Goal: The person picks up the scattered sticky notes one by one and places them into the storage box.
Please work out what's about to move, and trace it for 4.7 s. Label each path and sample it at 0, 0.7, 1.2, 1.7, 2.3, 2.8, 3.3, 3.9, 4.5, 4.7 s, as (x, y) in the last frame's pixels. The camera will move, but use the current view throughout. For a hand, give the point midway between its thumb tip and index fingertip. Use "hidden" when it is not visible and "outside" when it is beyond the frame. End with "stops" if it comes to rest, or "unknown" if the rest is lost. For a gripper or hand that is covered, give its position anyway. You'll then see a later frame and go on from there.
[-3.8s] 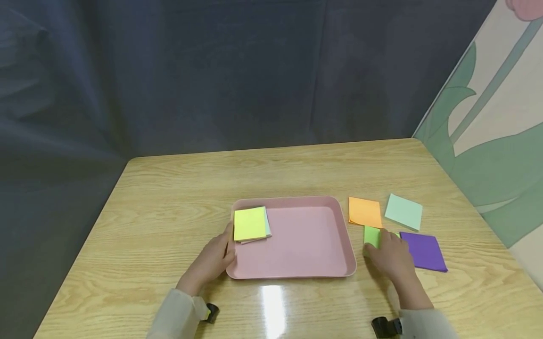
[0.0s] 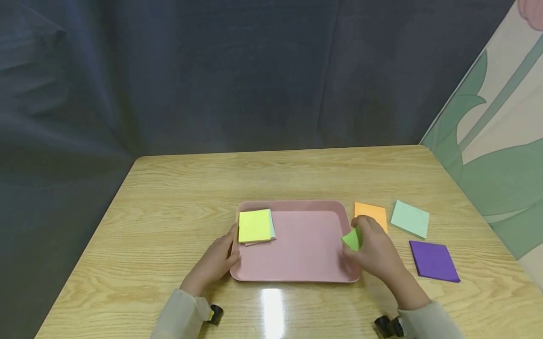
lime green sticky note pad: (360, 244) (337, 247) (332, 245) (326, 241) (326, 239) (327, 238) (325, 228) stops
right hand: (354, 237) (332, 243) (325, 243) (318, 243) (319, 246) (318, 244) (322, 233) (333, 217) (366, 205) (369, 208)

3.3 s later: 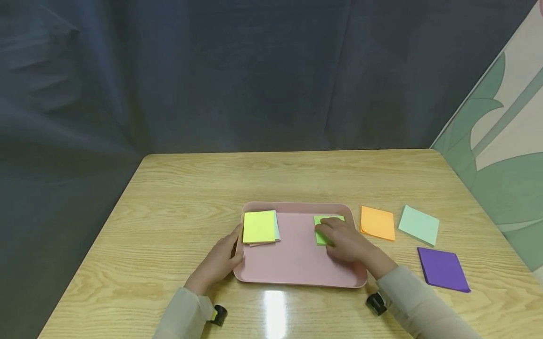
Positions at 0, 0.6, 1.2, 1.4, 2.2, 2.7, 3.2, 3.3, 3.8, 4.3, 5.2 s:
right hand: (327, 236) (339, 221) (373, 209) (376, 212) (377, 218) (375, 218) (372, 217) (371, 218) (370, 218) (368, 223) (371, 213)

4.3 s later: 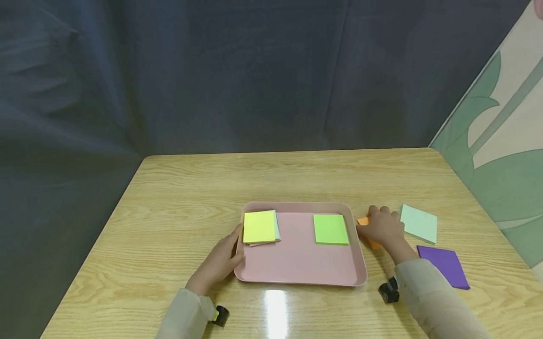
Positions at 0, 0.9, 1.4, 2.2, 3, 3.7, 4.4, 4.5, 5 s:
orange sticky note pad: (374, 231) (372, 222) (362, 218) (347, 224) (336, 229) (332, 230) stops
right hand: (368, 222) (370, 211) (359, 208) (342, 218) (330, 227) (324, 229) (324, 236) stops

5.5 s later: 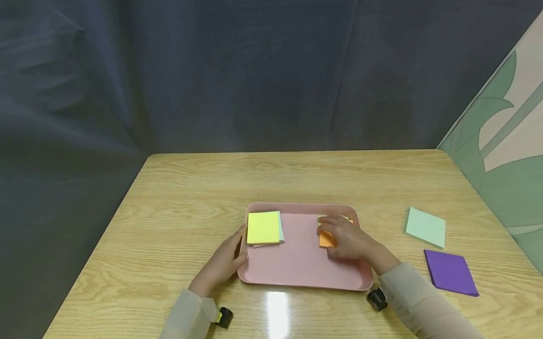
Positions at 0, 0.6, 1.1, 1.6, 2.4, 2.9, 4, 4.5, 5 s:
pale mint sticky note pad: (426, 227) (426, 227) (426, 227) (426, 227) (426, 227) (426, 227) (418, 227) (417, 229) (409, 225)
right hand: (330, 241) (331, 238) (346, 229) (374, 224) (406, 226) (412, 229) (414, 224) (413, 224) (406, 221)

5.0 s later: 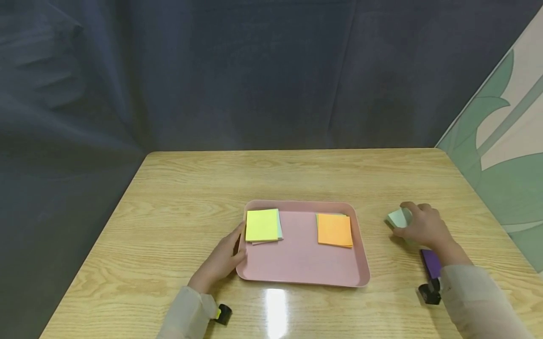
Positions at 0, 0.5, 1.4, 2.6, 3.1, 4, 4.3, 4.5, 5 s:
pale mint sticky note pad: (406, 223) (391, 215) (356, 217) (333, 226) stops
right hand: (403, 219) (390, 212) (354, 218) (329, 231) (329, 233) (356, 232) (376, 233) (392, 237) (414, 246)

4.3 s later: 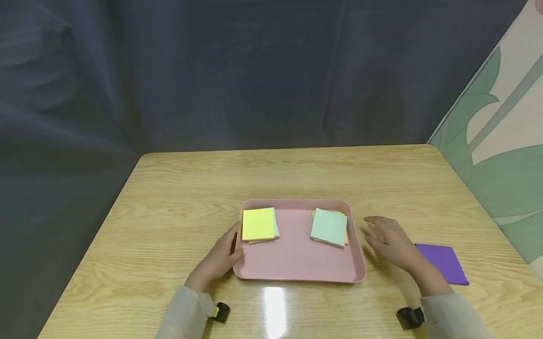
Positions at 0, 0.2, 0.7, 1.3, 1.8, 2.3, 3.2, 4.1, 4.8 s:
purple sticky note pad: (441, 264) (441, 264) (441, 264) (441, 263) (434, 260) (416, 253) (367, 227) (335, 225) (329, 226)
right hand: (371, 229) (387, 233) (409, 241) (427, 247) (426, 244) (409, 239) (363, 223) (329, 229) (323, 232)

